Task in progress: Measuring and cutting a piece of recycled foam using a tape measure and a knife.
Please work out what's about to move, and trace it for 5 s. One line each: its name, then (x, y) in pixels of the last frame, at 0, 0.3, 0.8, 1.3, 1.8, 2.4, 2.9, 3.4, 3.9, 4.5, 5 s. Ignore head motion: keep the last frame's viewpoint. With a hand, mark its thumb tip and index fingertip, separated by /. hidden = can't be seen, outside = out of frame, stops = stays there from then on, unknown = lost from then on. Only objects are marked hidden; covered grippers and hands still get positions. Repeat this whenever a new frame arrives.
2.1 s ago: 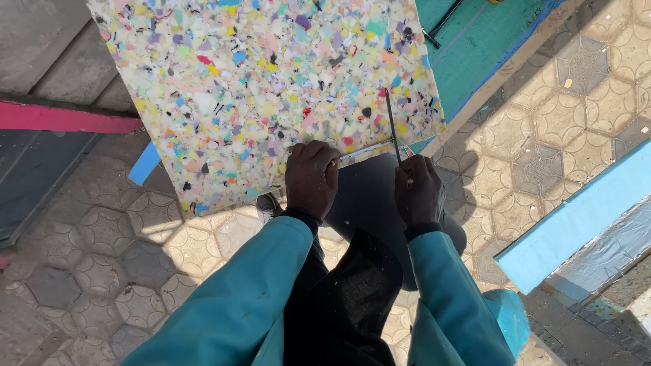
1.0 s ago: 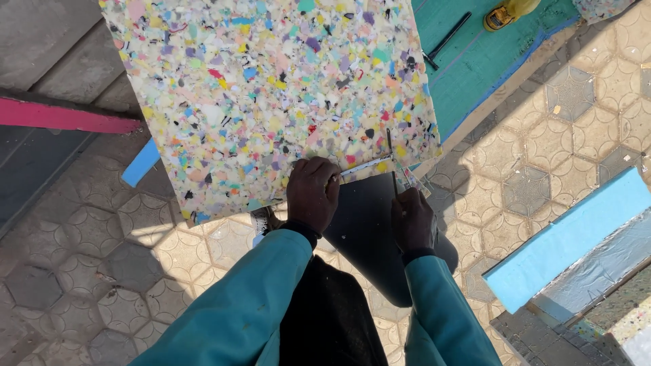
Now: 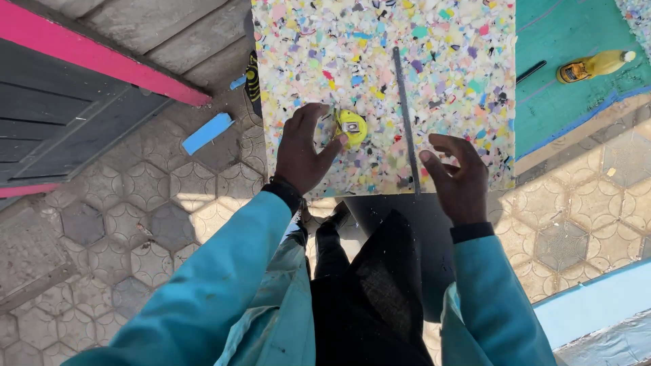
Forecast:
yellow tape measure: (350, 127) (350, 134) (350, 134) (350, 134) (350, 134) (350, 134) (350, 134) (350, 134) (350, 134) (350, 134) (362, 132)
left hand: (343, 137)/(329, 112) (417, 341)/(445, 291) (264, 277)/(265, 275) (197, 275)/(208, 258) (209, 276)/(222, 272) (262, 254)/(270, 248) (258, 243)/(261, 236) (260, 241)/(269, 235) (258, 244)/(268, 242) (287, 235)/(290, 227) (362, 165)/(369, 121)
right hand: (423, 153)/(431, 140) (514, 79)/(503, 79) (320, 262)/(317, 249) (258, 295)/(240, 283) (244, 294)/(247, 295) (278, 257)/(279, 259) (268, 252)/(264, 243) (268, 242)/(263, 224) (263, 247)/(261, 242) (299, 232)/(291, 224) (394, 149)/(411, 149)

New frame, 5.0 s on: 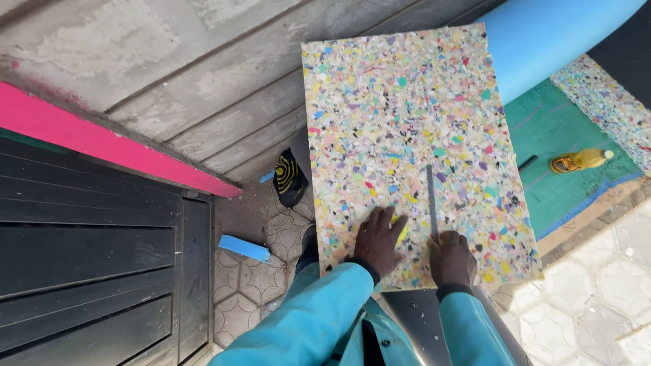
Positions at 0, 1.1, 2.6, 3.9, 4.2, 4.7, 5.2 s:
multicolored recycled foam sheet: (412, 153) (406, 178) (425, 179) stops
yellow tape measure: (399, 228) (302, 160) (331, 119) (337, 41) (335, 49) (336, 51) (337, 58)
hacksaw blade knife: (432, 208) (514, 135) (367, 88) (358, 139) (370, 162) (365, 158) (370, 254)
left hand: (402, 257)/(405, 219) (311, 148)/(310, 160) (327, 104)/(336, 100) (345, 38)/(346, 42) (344, 46)/(345, 49) (347, 51)/(345, 55) unknown
right hand: (427, 241)/(441, 240) (489, 164)/(512, 185) (333, 121)/(341, 120) (351, 177)/(368, 175) (352, 196)/(358, 210) (353, 190)/(352, 208) (351, 289)/(355, 307)

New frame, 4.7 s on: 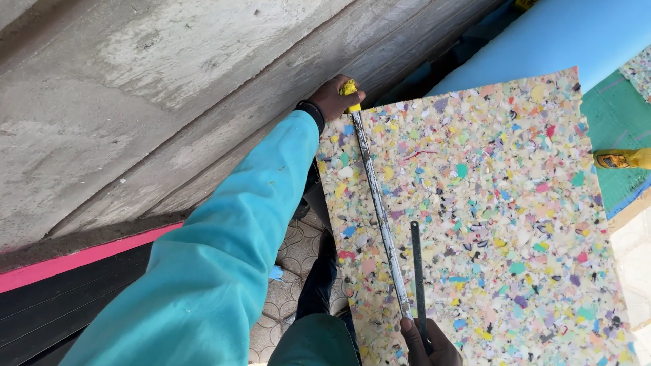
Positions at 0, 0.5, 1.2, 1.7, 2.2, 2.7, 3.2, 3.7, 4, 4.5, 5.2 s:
yellow tape measure: (350, 96) (364, 138) (381, 223) (379, 215) (366, 130) (357, 88) stops
hacksaw blade knife: (419, 283) outside outside outside outside (458, 312) (393, 152) (387, 179) (424, 346) (405, 218) (410, 296)
right hand: (404, 316)/(405, 337) outside outside outside outside (464, 365)/(469, 326) (412, 195)/(401, 159) (401, 226)/(391, 193) outside/(435, 364) (427, 271)/(415, 230) (424, 347)/(416, 302)

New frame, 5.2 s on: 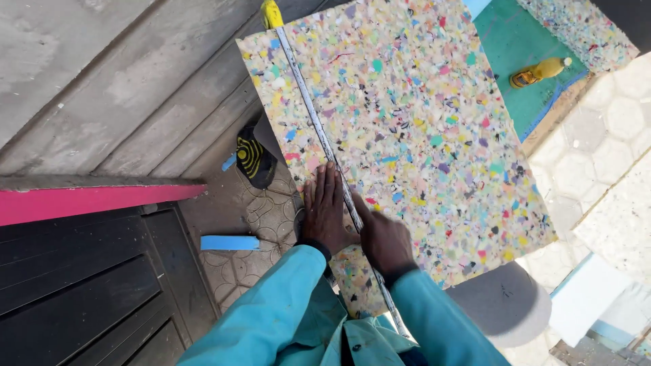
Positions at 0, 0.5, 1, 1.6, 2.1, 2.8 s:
hacksaw blade knife: (348, 185) (368, 216) (404, 314) (335, 146) (384, 273) (402, 317)
left hand: (363, 234)/(340, 171) (367, 249)/(346, 183) (372, 249)/(349, 185) (355, 230)/(352, 186) (373, 248)/(349, 186) (371, 245)/(348, 183)
right hand: (366, 225)/(354, 190) (393, 269)/(381, 233) outside/(417, 326) (346, 189)/(345, 163) (402, 320)/(395, 284) outside/(412, 327)

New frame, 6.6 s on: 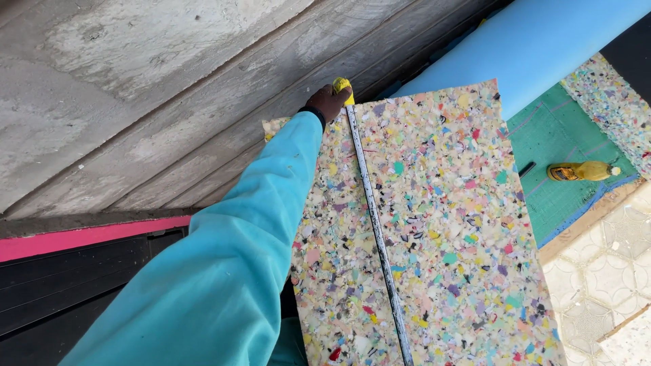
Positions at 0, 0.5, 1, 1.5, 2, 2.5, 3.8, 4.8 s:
yellow tape measure: (344, 90) (346, 92) (353, 95) (376, 196) (375, 189) (370, 163) (358, 91) (358, 91)
hacksaw blade knife: hidden hidden outside outside outside outside (480, 354) (375, 135)
left hand: (353, 87)/(336, 93) (354, 87)/(337, 93) (375, 148)/(342, 108) outside/(393, 344) outside/(396, 348) outside/(396, 348) (416, 329)/(397, 246) (417, 328)/(397, 244)

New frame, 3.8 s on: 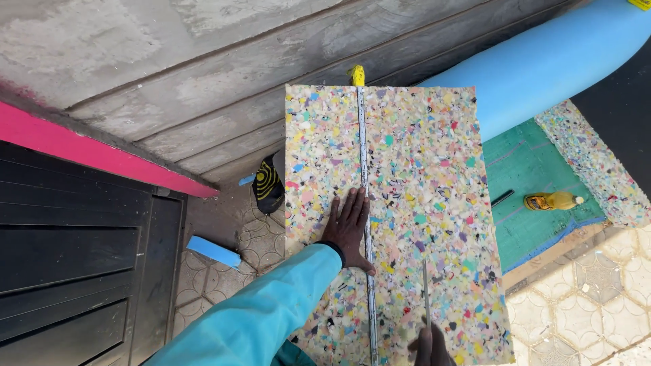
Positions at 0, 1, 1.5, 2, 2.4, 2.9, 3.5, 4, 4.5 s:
hacksaw blade knife: (426, 295) (367, 107) (383, 211) (369, 113) (382, 248) (377, 229) (385, 333) (380, 217) (383, 332)
left hand: (376, 274)/(371, 199) (378, 275)/(371, 197) (379, 277)/(368, 195) (380, 279)/(369, 195) (379, 278)/(368, 196) (375, 277)/(371, 226) (376, 284)/(373, 227) (378, 306)/(376, 245) (380, 308)/(375, 243)
right hand: (426, 314)/(427, 303) (376, 141)/(372, 120) (395, 248)/(389, 217) (380, 144)/(376, 123) (397, 288)/(391, 255) (391, 273)/(385, 239) outside/(391, 340) (388, 258)/(383, 227) outside/(390, 345)

